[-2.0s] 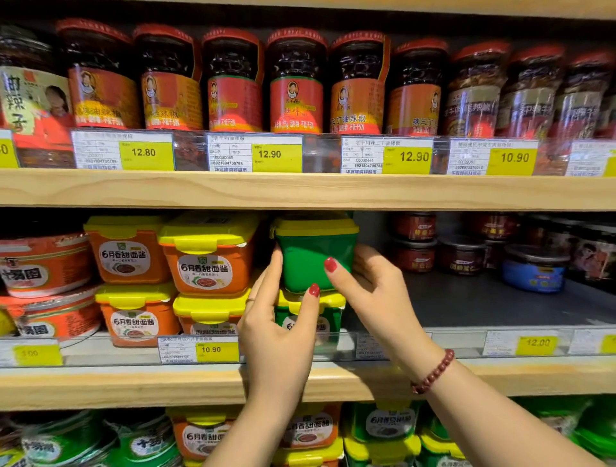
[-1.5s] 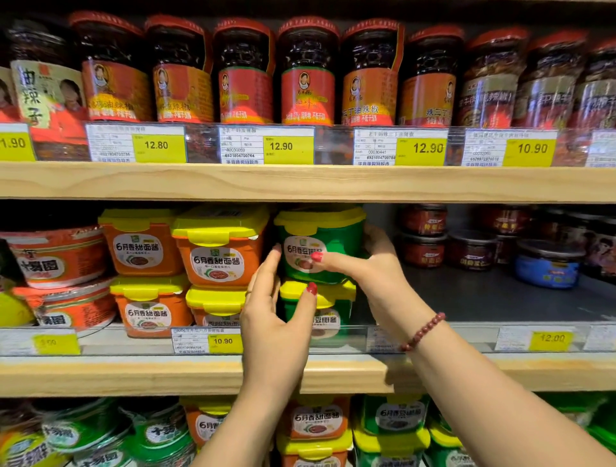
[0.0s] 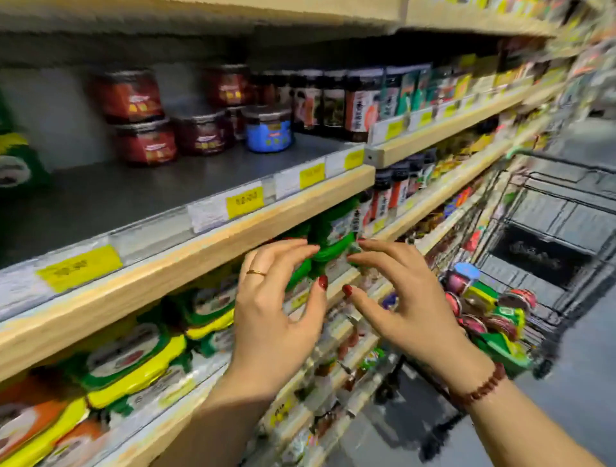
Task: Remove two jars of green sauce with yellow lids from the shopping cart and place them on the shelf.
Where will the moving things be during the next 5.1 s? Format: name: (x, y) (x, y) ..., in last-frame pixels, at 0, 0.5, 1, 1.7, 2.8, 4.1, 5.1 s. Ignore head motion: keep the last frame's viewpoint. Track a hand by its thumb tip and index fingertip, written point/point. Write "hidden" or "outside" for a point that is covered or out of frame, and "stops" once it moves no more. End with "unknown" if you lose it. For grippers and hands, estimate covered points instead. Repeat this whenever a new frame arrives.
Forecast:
green sauce tub with yellow lid: (501, 348) (501, 348) (501, 348) (494, 343) (492, 304) (460, 281) (468, 290)
green sauce tub with yellow lid: (508, 319) (508, 319) (508, 319) (508, 319) (508, 319) (509, 317) (501, 337)
left hand: (316, 276)/(318, 248) (477, 286)/(473, 270) (491, 301)/(493, 288) (473, 303)/(468, 298) (464, 297)/(461, 289) (464, 268)/(457, 280) (470, 279)/(468, 284)
right hand: (347, 284)/(345, 259) (540, 313)/(537, 299) (530, 323)/(530, 310) (493, 326)/(498, 321) (493, 307)/(484, 291) (518, 294)/(527, 294) (508, 304)/(510, 318)

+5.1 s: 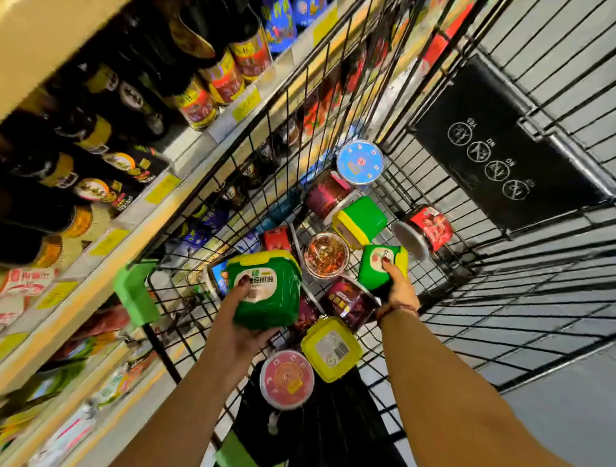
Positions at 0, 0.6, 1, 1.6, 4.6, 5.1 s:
green sauce tub with yellow lid: (265, 289) (148, 350) outside hidden hidden hidden
green sauce tub with yellow lid: (382, 267) (317, 318) outside hidden hidden hidden
left hand: (251, 287)/(262, 282) (120, 351)/(143, 337) outside unknown
right hand: (383, 259)/(390, 263) (314, 343)/(328, 291) outside unknown

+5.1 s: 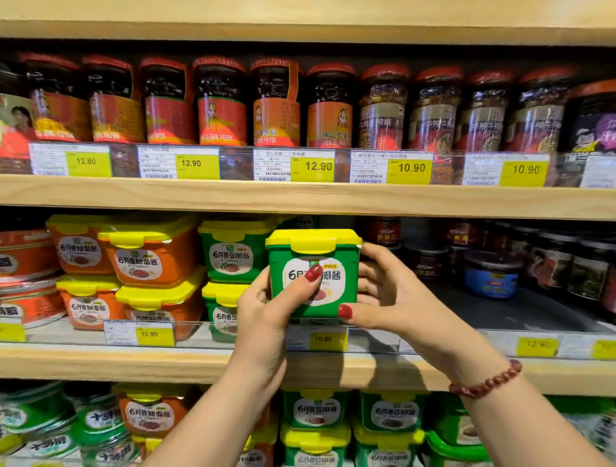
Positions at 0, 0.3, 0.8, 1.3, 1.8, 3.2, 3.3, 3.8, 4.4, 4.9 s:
green sauce tub with yellow lid: (314, 272) (330, 251) (325, 251) (321, 250) (320, 243) hidden hidden hidden hidden hidden
green sauce tub with yellow lid: (318, 329) (318, 329) (318, 329) (318, 329) (312, 293) hidden hidden hidden hidden hidden
left hand: (328, 280)/(317, 272) (333, 247)/(322, 254) (305, 266)/(302, 287) (316, 311)/(305, 274) (324, 293)/(310, 294) outside outside outside outside outside
right hand: (337, 323)/(339, 251) (339, 288)/(348, 239) (328, 280)/(343, 242) (325, 278)/(340, 265) (325, 269)/(335, 260) outside outside outside outside outside

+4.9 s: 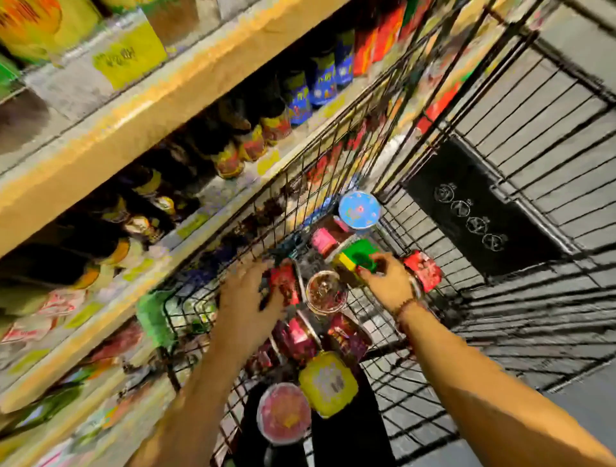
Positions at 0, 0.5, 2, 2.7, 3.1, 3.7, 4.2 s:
green sauce tub with yellow lid: (356, 258) (359, 261) (287, 343) (224, 354) (223, 356) (200, 372) (113, 356)
green sauce tub with yellow lid: (328, 383) (328, 383) (328, 383) (329, 383) (323, 376) (312, 378) (190, 355)
left hand: (281, 288)/(273, 258) (281, 306)/(275, 283) (270, 398)/(266, 317) (215, 374)/(207, 329) (219, 373)/(208, 332) (174, 408)/(171, 356) outside/(70, 361)
right hand: (359, 273)/(369, 263) (340, 270)/(372, 252) (293, 317)/(284, 331) (322, 376)/(343, 364) (315, 380)/(331, 380) (302, 369)/(312, 369) (206, 343)/(197, 344)

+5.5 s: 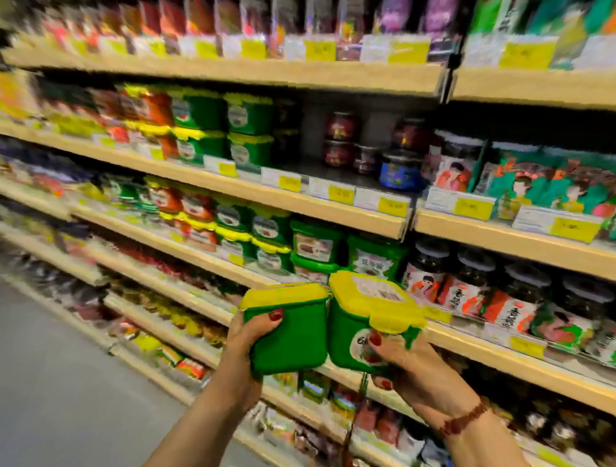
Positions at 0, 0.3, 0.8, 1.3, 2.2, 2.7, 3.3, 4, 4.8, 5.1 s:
green sauce tub with yellow lid: (286, 327) (53, 281) outside (98, 129) (93, 91) (94, 94) (102, 104) (100, 101) (136, 103) (168, 103)
green sauce tub with yellow lid: (374, 323) (101, 261) (43, 184) (140, 122) (194, 119) (203, 127) (214, 137) (223, 143) (163, 115) (163, 115)
left hand: (283, 328)/(284, 296) (43, 282)/(88, 262) outside/(33, 193) (101, 132)/(123, 131) (98, 108)/(129, 107) (101, 110)/(132, 111) (103, 111)/(136, 112) (101, 110)/(136, 110) (147, 111)/(168, 103) (186, 107)/(197, 100)
right hand: (390, 381)/(362, 327) (129, 299)/(164, 259) (51, 207)/(109, 199) (158, 143)/(162, 129) (204, 124)/(226, 139) (206, 130)/(232, 145) (220, 147)/(236, 158) (215, 153)/(249, 162) (180, 115)/(182, 107) (181, 131)/(207, 107)

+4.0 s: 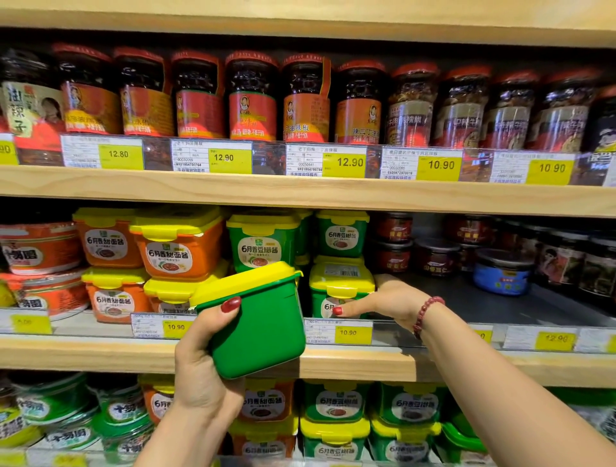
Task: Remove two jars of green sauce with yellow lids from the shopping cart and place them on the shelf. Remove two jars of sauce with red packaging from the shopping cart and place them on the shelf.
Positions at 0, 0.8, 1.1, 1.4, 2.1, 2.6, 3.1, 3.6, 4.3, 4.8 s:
green sauce tub with yellow lid: (251, 321) (323, 296) (365, 274) (364, 250) (349, 245) (345, 242) (345, 241) (347, 241) hidden hidden
green sauce tub with yellow lid: (342, 293) (371, 306) (371, 306) (371, 306) (371, 306) (371, 306) (371, 306) (371, 306) hidden hidden
left hand: (241, 340)/(254, 293) (317, 300)/(311, 262) (380, 272)/(339, 243) (379, 248)/(340, 222) (356, 309)/(327, 259) (349, 293)/(318, 256) (350, 279)/(318, 256) (388, 331)/(386, 298) outside outside
right hand: (333, 313)/(346, 304) (359, 286)/(348, 268) (355, 313)/(366, 254) (356, 278)/(378, 252) (355, 269)/(357, 252) (345, 260)/(352, 252) (346, 260)/(351, 252) (413, 331)/(422, 302) outside outside

